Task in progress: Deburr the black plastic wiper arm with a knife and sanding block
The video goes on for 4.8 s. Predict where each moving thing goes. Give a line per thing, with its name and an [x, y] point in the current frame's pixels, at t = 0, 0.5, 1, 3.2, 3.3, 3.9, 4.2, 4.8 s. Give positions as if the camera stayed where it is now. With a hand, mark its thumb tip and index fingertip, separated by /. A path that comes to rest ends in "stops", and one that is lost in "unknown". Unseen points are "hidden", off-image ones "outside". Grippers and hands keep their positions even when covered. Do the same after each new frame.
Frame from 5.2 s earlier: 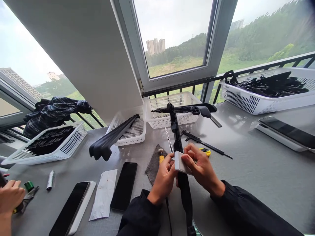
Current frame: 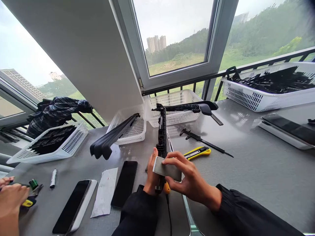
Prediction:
white-grey sanding block: [167, 169] [166, 184] [167, 177] [174, 158] [174, 162] [174, 160] [176, 156] [176, 156]
right hand: [169, 178]/[162, 167] [170, 191]/[159, 180] [170, 186]/[160, 176] [177, 168]/[169, 158] [177, 171]/[168, 161] [177, 169]/[168, 160] [179, 163]/[173, 153] [178, 164]/[170, 154]

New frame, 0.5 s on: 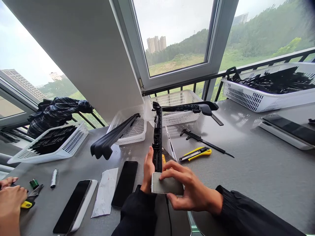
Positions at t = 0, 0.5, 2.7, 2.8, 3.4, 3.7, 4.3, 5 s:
black plastic wiper arm: [158, 148] [158, 149] [164, 146] [165, 148] [160, 153] [161, 153] [162, 151] [166, 160]
white-grey sanding block: [167, 184] [167, 177] [175, 157] [174, 162] [174, 159] [177, 156] [176, 156] [174, 156]
left hand: [151, 145]/[158, 155] [153, 146]/[159, 153] [160, 146]/[163, 151] [159, 146]/[165, 153] [156, 146]/[161, 154] unknown
right hand: [170, 191]/[160, 179] [170, 186]/[160, 175] [177, 168]/[170, 157] [178, 170]/[169, 160] [178, 169]/[168, 160] [180, 162]/[174, 153] [178, 163]/[171, 153] [175, 162]/[171, 152]

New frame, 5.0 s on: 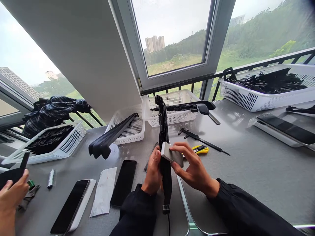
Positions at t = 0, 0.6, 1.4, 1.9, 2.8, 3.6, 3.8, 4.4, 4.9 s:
black plastic wiper arm: [165, 159] [160, 154] [167, 149] [165, 152] [163, 147] [171, 161] [173, 162] [169, 159] [171, 170]
white-grey sanding block: [172, 155] [178, 153] [178, 161] [180, 162] [180, 161] [174, 162] [175, 161] [181, 155] [179, 157]
left hand: [160, 150]/[166, 153] [153, 146]/[158, 153] [164, 151]/[168, 156] [166, 153]/[168, 152] [170, 152]/[167, 149] [163, 151]/[172, 157] [173, 153]/[174, 164] [167, 151]/[174, 155] [168, 151]/[176, 150]
right hand: [173, 161]/[169, 151] [180, 157]/[173, 149] [178, 154]/[177, 158] [178, 155]/[178, 160] [179, 154]/[179, 158] [173, 155]/[173, 156] [173, 153]/[174, 154] [180, 144]/[187, 151] [176, 147]/[185, 155]

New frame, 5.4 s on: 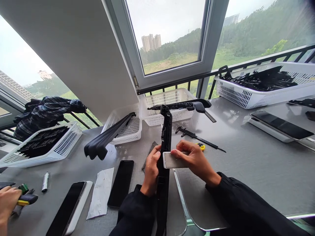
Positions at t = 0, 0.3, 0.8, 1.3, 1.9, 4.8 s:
black plastic wiper arm: [164, 173] [164, 177] [160, 183] [162, 186] [163, 186] hidden
left hand: [160, 149]/[166, 147] [160, 150]/[163, 143] [158, 151]/[159, 151] [159, 151]/[155, 155] [158, 150]/[157, 152] unknown

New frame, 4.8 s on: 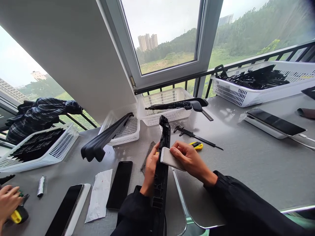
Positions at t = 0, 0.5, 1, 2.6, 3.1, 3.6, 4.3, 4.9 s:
black plastic wiper arm: hidden [169, 185] hidden [169, 184] [174, 189] [174, 189] [174, 189] [177, 189]
white-grey sanding block: [172, 159] [174, 161] [170, 165] [176, 157] [179, 154] [179, 154] [180, 159] [180, 162]
right hand: [170, 148]/[176, 157] [169, 149]/[176, 158] [165, 155]/[175, 161] [170, 147]/[178, 154] [173, 142]/[181, 151] [173, 143]/[181, 152] [176, 141]/[185, 152] [175, 143]/[184, 155]

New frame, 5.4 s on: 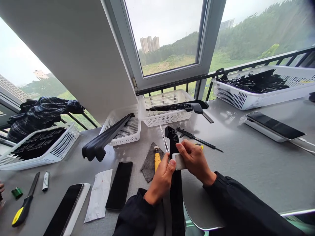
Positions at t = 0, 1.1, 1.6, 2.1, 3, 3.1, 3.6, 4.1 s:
black plastic wiper arm: [176, 191] [178, 195] [179, 199] [182, 199] [187, 199] [188, 199] [185, 200] [182, 201]
white-grey sanding block: [180, 161] [182, 160] [188, 152] [184, 153] [175, 157] [175, 157] [176, 157] [182, 153]
left hand: [175, 157]/[180, 159] [174, 161]/[180, 153] [182, 168]/[187, 157] unknown
right hand: [177, 143]/[184, 155] [177, 140]/[180, 149] [185, 134]/[185, 143] [181, 137]/[181, 146] [173, 148]/[178, 160] [172, 148]/[178, 159] [173, 146]/[182, 158] [178, 140]/[186, 154]

